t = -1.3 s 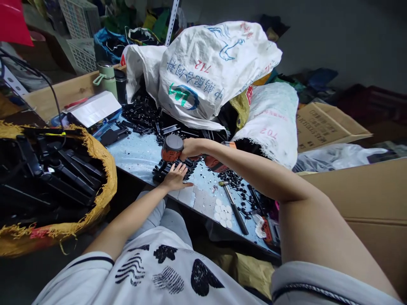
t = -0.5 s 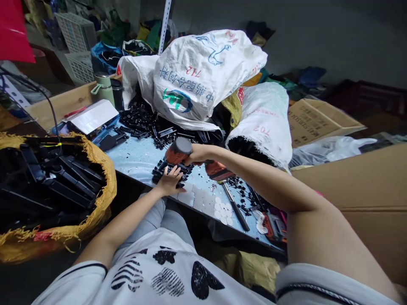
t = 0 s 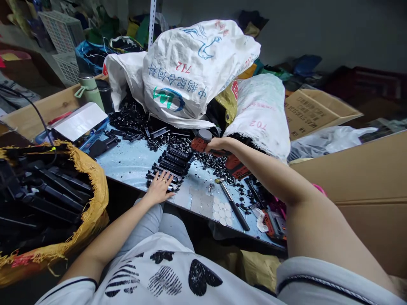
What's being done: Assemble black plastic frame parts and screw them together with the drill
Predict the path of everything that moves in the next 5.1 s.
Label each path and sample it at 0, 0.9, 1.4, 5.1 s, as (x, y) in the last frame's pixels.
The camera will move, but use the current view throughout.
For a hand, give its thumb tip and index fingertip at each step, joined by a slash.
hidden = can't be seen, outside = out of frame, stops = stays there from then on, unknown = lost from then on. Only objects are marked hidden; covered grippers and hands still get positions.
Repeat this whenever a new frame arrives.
orange and black cordless drill: (202, 141) (194, 156) (189, 165) (260, 173)
left hand: (174, 193)/(173, 176) (173, 192)/(170, 174) (173, 191)/(170, 174) (165, 180)/(156, 170)
right hand: (204, 154)/(209, 153) (202, 170)/(202, 167) (200, 179)/(198, 176) (256, 189)/(251, 185)

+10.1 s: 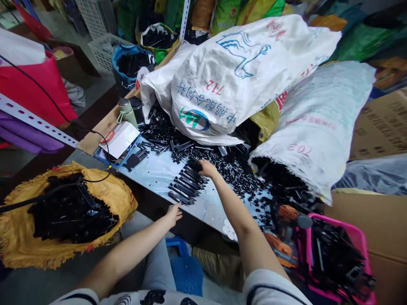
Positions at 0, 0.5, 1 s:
right hand: (200, 173)/(198, 166) (196, 180)/(197, 169) (188, 184)/(187, 179)

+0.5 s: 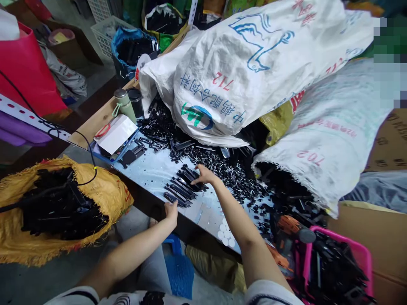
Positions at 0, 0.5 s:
right hand: (194, 181)/(195, 170) (185, 186)/(184, 180)

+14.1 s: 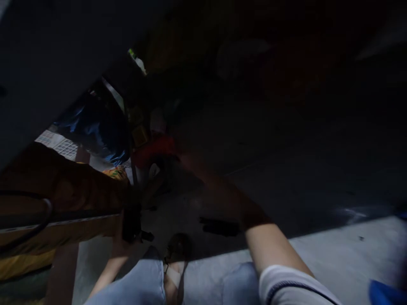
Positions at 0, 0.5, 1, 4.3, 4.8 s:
bunch of black plastic frame parts: (132, 224) (194, 196) hidden hidden hidden
a few black plastic frame parts: (219, 226) (224, 237) hidden hidden hidden
left hand: (137, 231)/(120, 209) (193, 212)/(188, 180) unknown

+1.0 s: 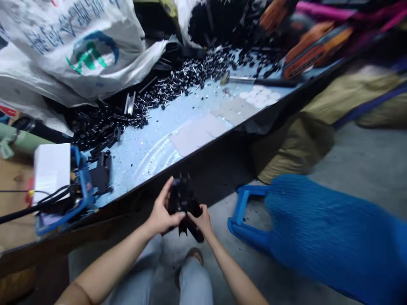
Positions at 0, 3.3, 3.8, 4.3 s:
white woven sack with blue crane print, marked 712: (76, 42) outside outside outside
left hand: (184, 212)/(172, 178) (80, 65)/(114, 78) unknown

